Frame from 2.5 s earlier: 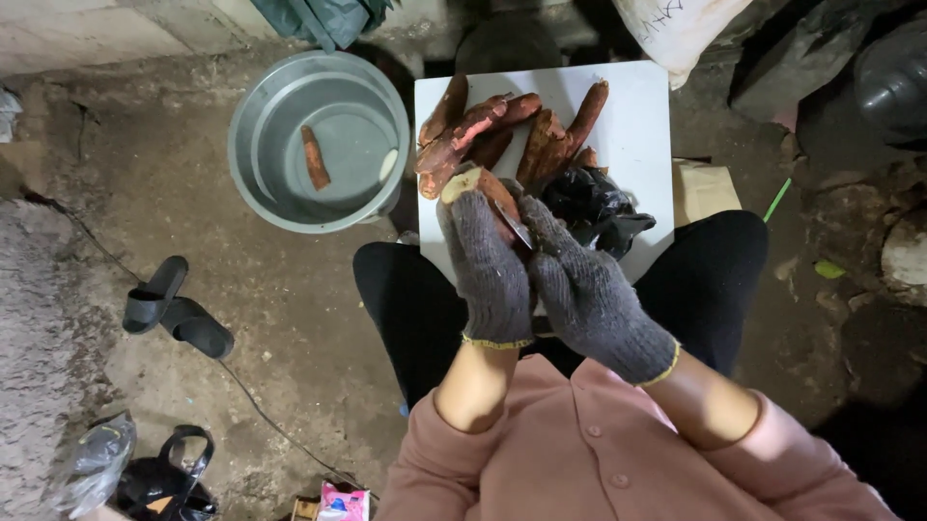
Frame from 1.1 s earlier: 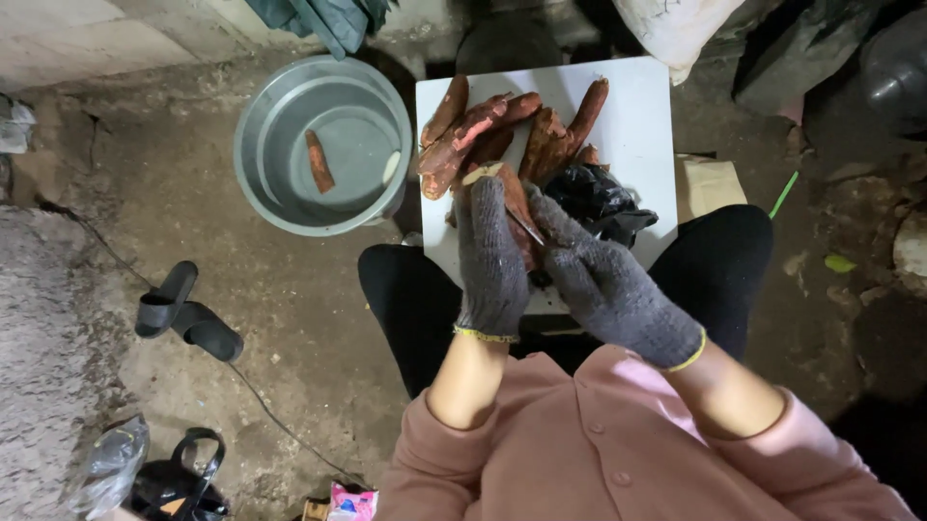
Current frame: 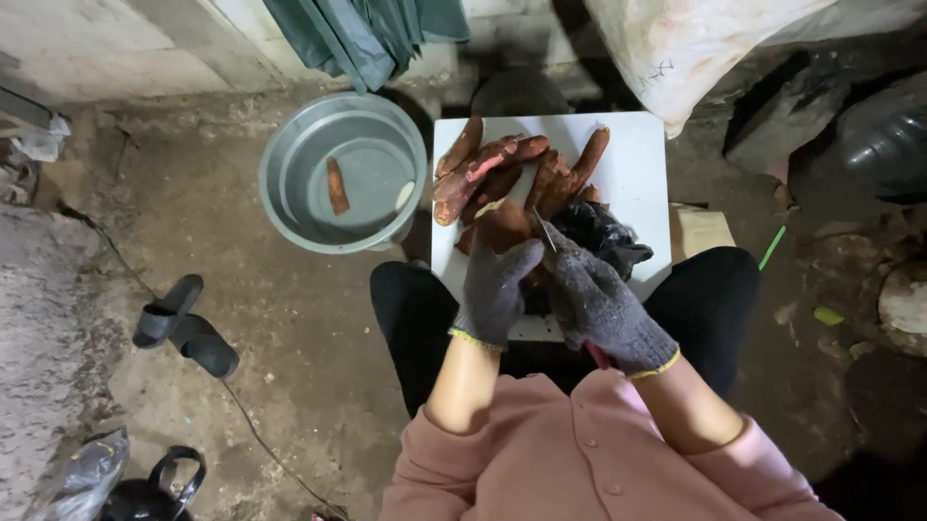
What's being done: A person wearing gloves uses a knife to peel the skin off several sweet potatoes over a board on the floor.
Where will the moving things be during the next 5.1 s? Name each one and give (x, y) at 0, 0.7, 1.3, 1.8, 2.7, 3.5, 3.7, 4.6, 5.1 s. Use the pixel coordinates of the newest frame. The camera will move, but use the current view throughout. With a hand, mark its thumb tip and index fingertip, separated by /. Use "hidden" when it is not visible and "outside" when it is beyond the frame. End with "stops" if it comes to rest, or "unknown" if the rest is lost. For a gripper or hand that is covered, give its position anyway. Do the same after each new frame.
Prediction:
cut sweet potato piece: (503, 229) (508, 236) (527, 224) (505, 231) (507, 230) (489, 240) (492, 232) (522, 226) (551, 215)
knife with pink handle: (546, 236) (550, 263) (555, 253) (545, 246) (538, 256) (545, 265) (546, 262) (560, 256) (556, 245)
left hand: (548, 234)/(518, 200) (545, 259)/(531, 239) (551, 224)/(525, 204) (538, 246)/(492, 203) (520, 252)/(513, 224) (483, 250)/(491, 226) (488, 252)/(495, 227) (528, 252)/(529, 233) (572, 246)/(565, 233)
right hand: (551, 242)/(537, 266) (577, 299)/(556, 243) (566, 267)/(558, 201) (567, 254)/(541, 230) (562, 279)/(549, 227) (559, 278)/(552, 283) (559, 283)/(551, 256) (579, 268)/(573, 233) (574, 256)/(568, 211)

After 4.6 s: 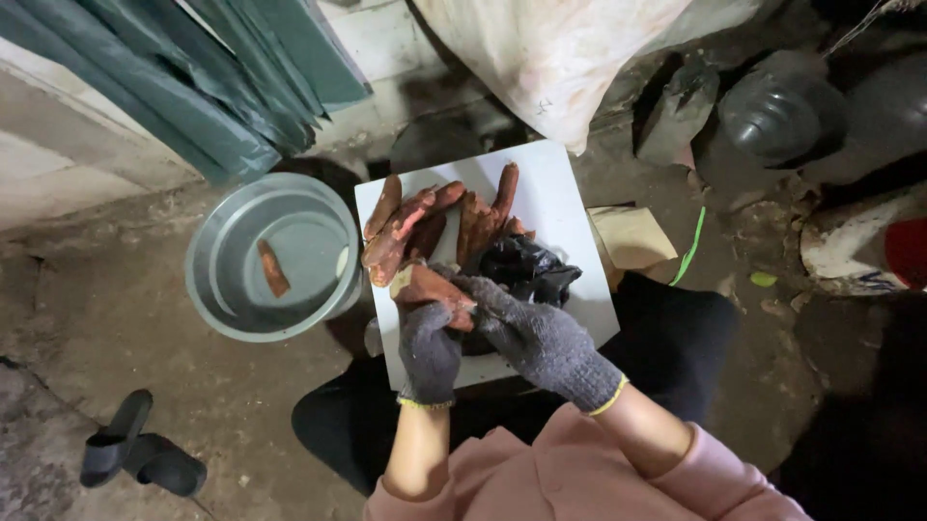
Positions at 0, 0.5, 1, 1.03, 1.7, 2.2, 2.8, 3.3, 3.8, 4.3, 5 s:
knife with pink handle: (472, 314) (465, 305) (458, 295) (457, 294) (446, 303) (447, 310) (438, 302) (442, 309) (443, 304) (442, 303) (454, 298)
left hand: (441, 317)/(441, 296) (471, 310)/(465, 297) (458, 311)/(441, 269) (458, 309)/(439, 263) (449, 306)/(429, 262) (440, 315)/(429, 279) (444, 323)/(441, 299) (443, 310)/(435, 273) (458, 315)/(405, 259) (440, 307)/(406, 263) (451, 287)/(422, 262)
right hand: (492, 322)/(479, 289) (484, 312)/(470, 269) (478, 309)/(464, 264) (479, 313)/(467, 266) (467, 306)/(442, 274) (456, 318)/(462, 319) (452, 312)/(431, 276) (463, 314)/(446, 302) (453, 311)/(432, 279) (449, 305)/(428, 284) (458, 301)/(456, 322)

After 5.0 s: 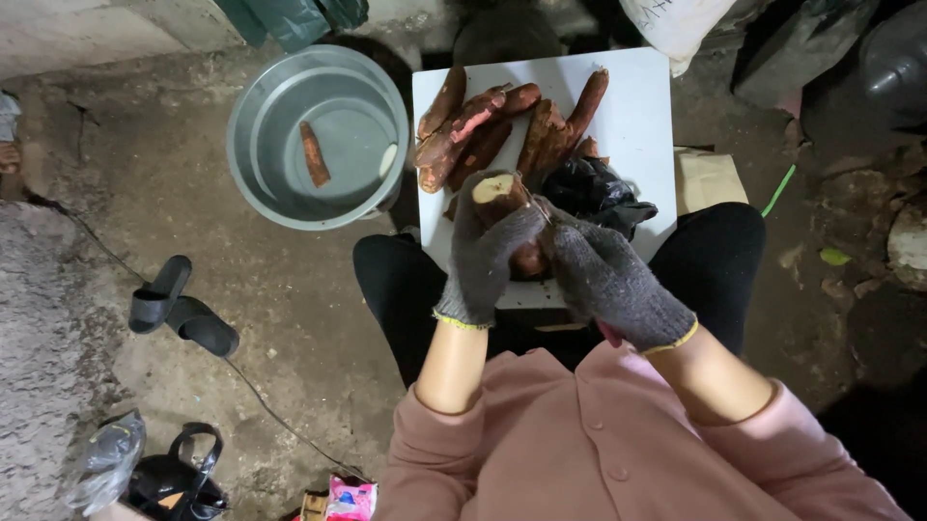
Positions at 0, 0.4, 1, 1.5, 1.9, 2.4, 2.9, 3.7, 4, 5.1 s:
cut sweet potato piece: (504, 205) (514, 223) (520, 212) (525, 228) (525, 247) (523, 220) (513, 218) (528, 225) (539, 238) (526, 243)
knife with pink handle: (545, 217) (550, 221) (553, 214) (553, 235) (561, 229) (549, 226) (544, 222) (565, 244) (579, 264) (593, 252)
left hand: (535, 205)/(505, 170) (517, 218)/(504, 184) (567, 210)/(524, 179) (536, 224)/(517, 191) (521, 223)/(516, 197) (544, 211)/(497, 193) (553, 206)/(487, 167) (557, 232)/(517, 194) (554, 235)/(531, 196) (511, 238)/(515, 215)
right hand: (551, 221)/(540, 246) (567, 232)/(548, 259) (560, 222)/(540, 208) (553, 234)/(556, 262) (568, 241)/(567, 269) (554, 240)/(558, 272) (550, 240)/(546, 205) (571, 243)/(565, 250) (576, 250)/(571, 267) (601, 241)/(603, 301)

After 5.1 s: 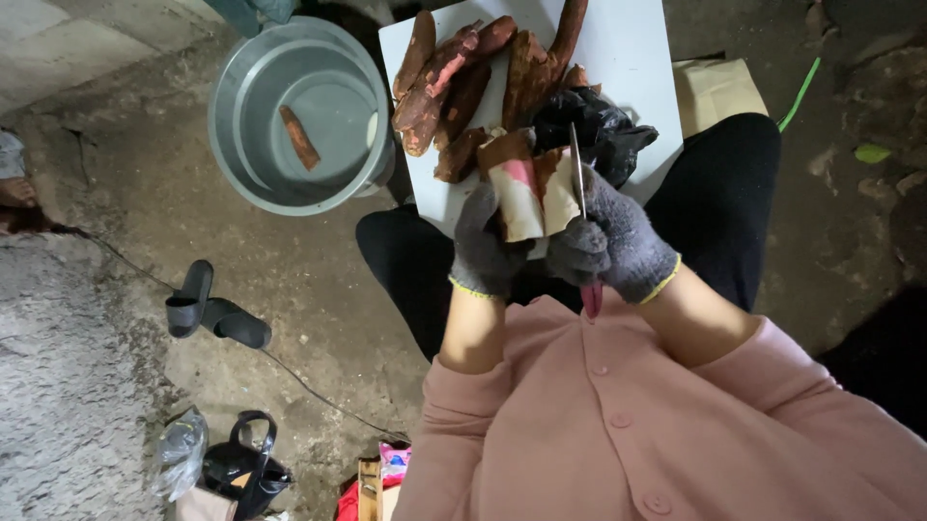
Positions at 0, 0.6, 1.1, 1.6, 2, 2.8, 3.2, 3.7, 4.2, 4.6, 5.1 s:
cut sweet potato piece: (513, 185) (541, 178) (531, 188) (531, 194) (530, 199) (498, 162) (501, 161) (500, 158) (490, 140) (485, 141) (479, 142)
knife with pink handle: (578, 179) (602, 274) (593, 180) (608, 191) (620, 169) (612, 239) (539, 169) (535, 168) (502, 159) (502, 169) (499, 167)
left hand: (495, 182)/(497, 157) (507, 177)/(506, 135) (542, 197)/(538, 157) (529, 237)/(528, 194) (506, 206)/(530, 176) (556, 174)/(474, 122) (542, 164)/(484, 128) (488, 153)/(471, 131) (473, 144)/(455, 117) (476, 150)/(459, 119) (469, 149)/(452, 115)
right hand: (585, 166)/(594, 230) (569, 205)/(569, 221) (575, 214)/(583, 177) (574, 220)/(580, 177) (573, 191)/(567, 178) (598, 131)/(590, 130) (537, 187)/(538, 152) (535, 195)/(532, 166) (529, 191)/(512, 168) (538, 178)/(508, 174) (512, 187)/(501, 168)

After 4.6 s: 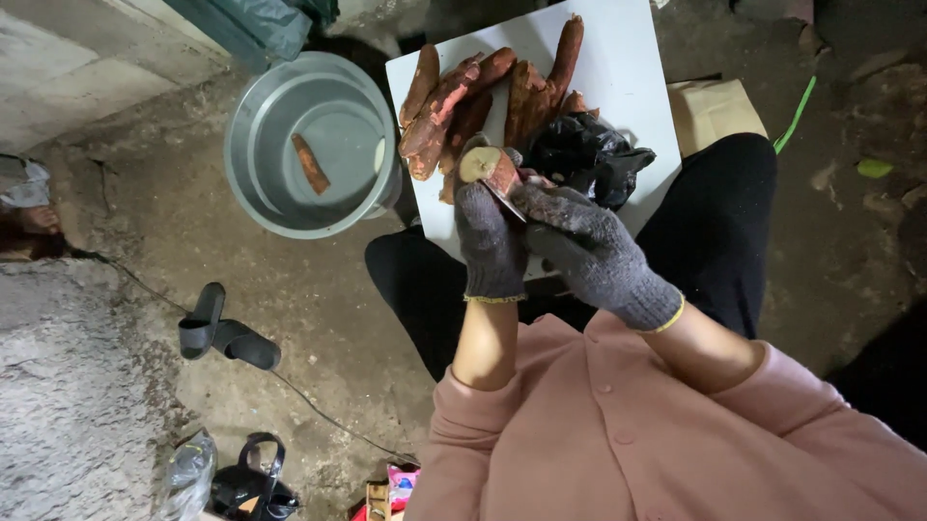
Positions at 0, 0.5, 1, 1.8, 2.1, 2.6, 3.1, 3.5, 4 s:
knife with pink handle: (505, 203) (502, 201) (501, 200) (507, 199) (505, 178) (500, 175) (505, 184) (516, 176) (602, 280)
left hand: (480, 181)/(464, 152) (474, 181)/(457, 148) (468, 182)/(451, 145) (479, 181)/(467, 152) (490, 154)/(480, 128) (476, 162)/(457, 136) (488, 159)/(466, 138) (499, 158)/(479, 144) (488, 160)/(472, 151)
right hand: (539, 211)/(511, 207) (515, 220)/(505, 201) (513, 215)/(500, 200) (529, 209)/(519, 174) (523, 192)/(519, 134) (510, 190)/(512, 139) (519, 195)/(508, 141) (523, 182)/(506, 141) (517, 183)/(503, 145)

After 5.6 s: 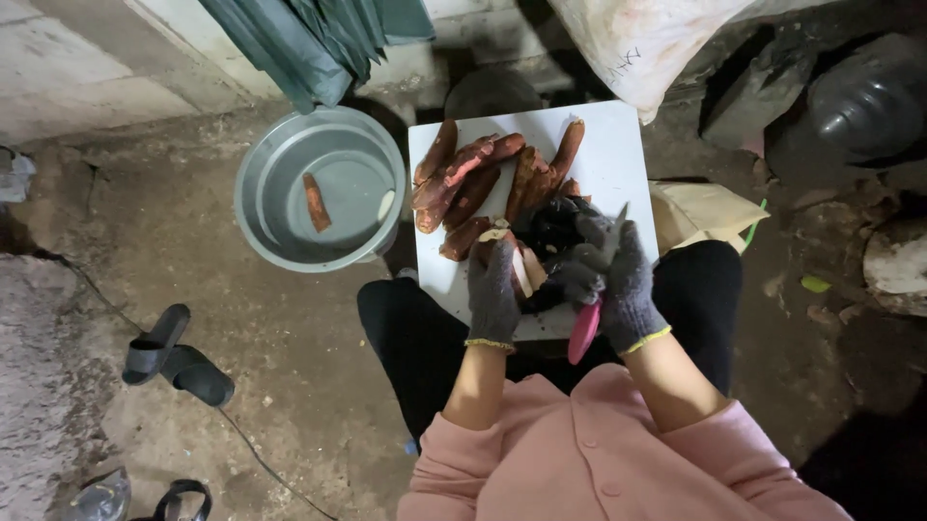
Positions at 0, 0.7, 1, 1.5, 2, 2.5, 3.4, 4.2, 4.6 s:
cut sweet potato piece: (514, 260) (512, 267) (510, 262) (508, 264) (511, 264) (508, 271) (504, 260) (492, 252) (494, 253)
knife with pink handle: (598, 284) (602, 282) (601, 282) (584, 289) (566, 280) (567, 266) (519, 267) (509, 264) (511, 263)
right hand: (628, 217)/(596, 235) (625, 218)/(583, 218) (623, 216)/(578, 208) (580, 239)/(566, 217) (560, 250)/(548, 229) (554, 262)/(552, 250) (540, 276)/(524, 248) (523, 283)/(519, 237) (525, 275)/(519, 232)

